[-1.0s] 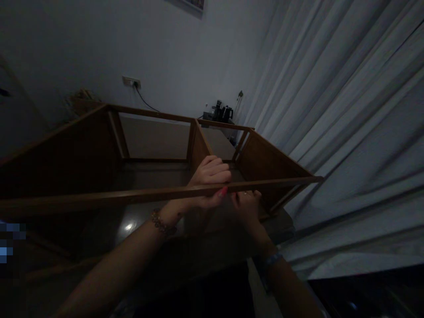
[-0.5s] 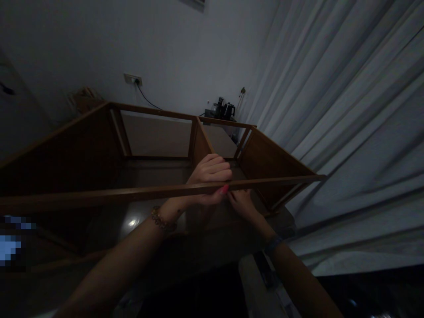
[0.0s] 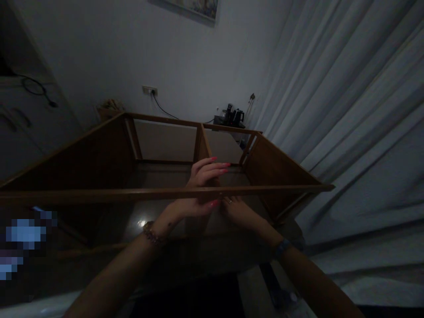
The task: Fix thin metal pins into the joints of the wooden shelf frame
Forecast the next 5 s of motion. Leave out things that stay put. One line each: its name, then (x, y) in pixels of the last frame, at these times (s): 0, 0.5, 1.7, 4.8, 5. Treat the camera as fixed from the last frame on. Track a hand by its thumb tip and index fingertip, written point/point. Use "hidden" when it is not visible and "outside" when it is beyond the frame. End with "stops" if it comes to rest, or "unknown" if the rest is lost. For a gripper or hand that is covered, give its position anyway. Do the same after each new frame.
left hand: (220, 205)/(227, 173) (208, 208)/(197, 185) unknown
right hand: (223, 209)/(219, 203) (225, 208)/(224, 206) (344, 206)/(331, 202) unknown

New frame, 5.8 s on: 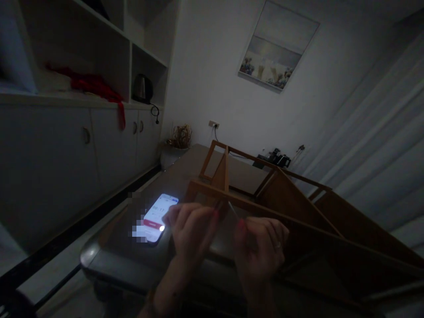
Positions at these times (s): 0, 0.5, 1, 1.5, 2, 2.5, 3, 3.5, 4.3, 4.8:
thin metal pin (hex key): (233, 209) (226, 205) (226, 206) (226, 207) (226, 205) (225, 203) (225, 201) (225, 201) (224, 205) (223, 208)
left hand: (215, 213)/(213, 213) (216, 198)/(221, 186) (218, 200)/(221, 188) (220, 200)/(221, 187) (220, 200)/(220, 187) (222, 208)/(225, 194) unknown
right hand: (243, 222)/(241, 235) (229, 214)/(228, 225) (223, 213)/(226, 223) (224, 212)/(228, 219) (226, 215)/(228, 219) (229, 216)/(227, 218) (224, 219)/(233, 217) (226, 220)/(224, 220) (217, 217)/(220, 213) (223, 227)/(217, 220)

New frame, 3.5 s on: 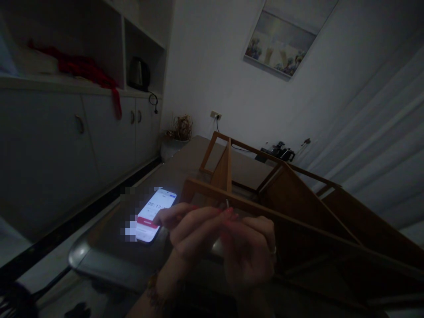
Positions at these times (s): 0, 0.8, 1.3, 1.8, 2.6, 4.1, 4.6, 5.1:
thin metal pin (hex key): (227, 204) (226, 210) (225, 213) (230, 226) (230, 215) (231, 223) (228, 211) (227, 211)
left hand: (218, 217)/(225, 214) (215, 208)/(221, 206) (218, 200)/(226, 195) (221, 206)/(231, 202) (226, 205)/(232, 202) (228, 201)/(229, 200) (228, 196)/(229, 199) (230, 197)/(229, 198)
right hand: (228, 228)/(226, 228) (218, 224)/(221, 222) (224, 236)/(217, 229) (227, 238)/(227, 223) (221, 229)/(231, 223) (226, 225)/(221, 219) (220, 227)/(216, 219) (219, 229)/(211, 229)

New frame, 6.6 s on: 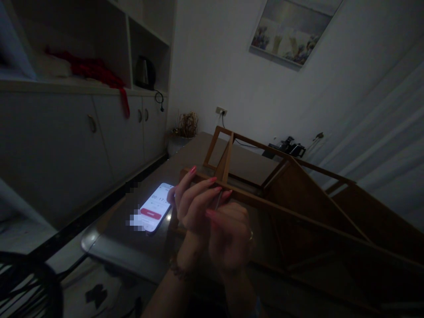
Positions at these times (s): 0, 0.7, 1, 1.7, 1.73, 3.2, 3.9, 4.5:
thin metal pin (hex key): (219, 201) (221, 198) (221, 207) (223, 211) (221, 211) (267, 236) hidden hidden
left hand: (223, 186)/(218, 190) (223, 187)/(215, 191) (224, 188)/(217, 190) (224, 187)/(221, 185) (224, 187)/(221, 186) (224, 187)/(215, 193) (222, 188)/(214, 192) (215, 188)/(214, 191)
right hand: (216, 222)/(207, 216) (222, 215)/(210, 214) (216, 215)/(211, 213) (216, 212)/(213, 202) (216, 212)/(213, 201) (277, 236)/(256, 234) (238, 214)/(232, 195) (234, 209)/(226, 195)

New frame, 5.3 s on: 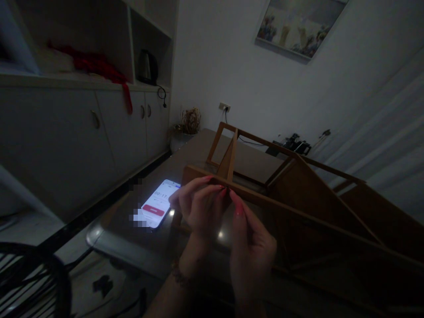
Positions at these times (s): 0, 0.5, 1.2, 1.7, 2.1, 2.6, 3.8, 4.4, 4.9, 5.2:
thin metal pin (hex key): hidden hidden hidden (260, 218) (257, 215) (230, 201) (229, 196) (226, 198) (227, 193) (225, 193)
left hand: (220, 187)/(218, 188) (217, 188)/(218, 189) (226, 188)/(223, 191) (225, 186)/(222, 190) (226, 186)/(221, 188) (227, 187)/(222, 187) (227, 189)/(222, 188) (226, 190)/(222, 188) (223, 193)/(223, 189) (223, 199)/(223, 188)
right hand: (234, 209)/(230, 194) (238, 205)/(230, 194) (250, 209)/(246, 197) (251, 216)/(242, 214) (256, 215)/(249, 205) (237, 217)/(224, 216) (231, 217)/(221, 209) (223, 213)/(210, 211) (224, 212)/(221, 217) (213, 213)/(217, 212)

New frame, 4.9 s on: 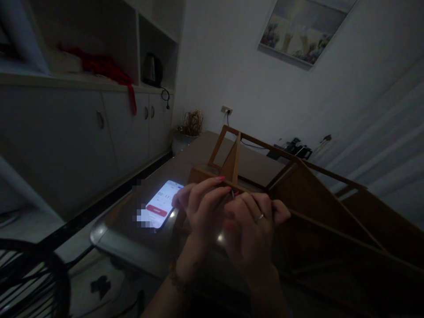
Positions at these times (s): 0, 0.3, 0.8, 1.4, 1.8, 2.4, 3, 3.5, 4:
thin metal pin (hex key): (233, 195) (231, 195) (231, 201) (230, 201) (231, 202) (233, 206) (231, 208) (230, 209) hidden
right hand: (231, 214)/(226, 219) (220, 214)/(223, 214) (220, 213)/(234, 214) (221, 215)/(228, 216) (226, 225)/(222, 214) (228, 225)/(225, 215) (241, 214)/(221, 213) (227, 213)/(230, 208) (223, 213)/(214, 211)

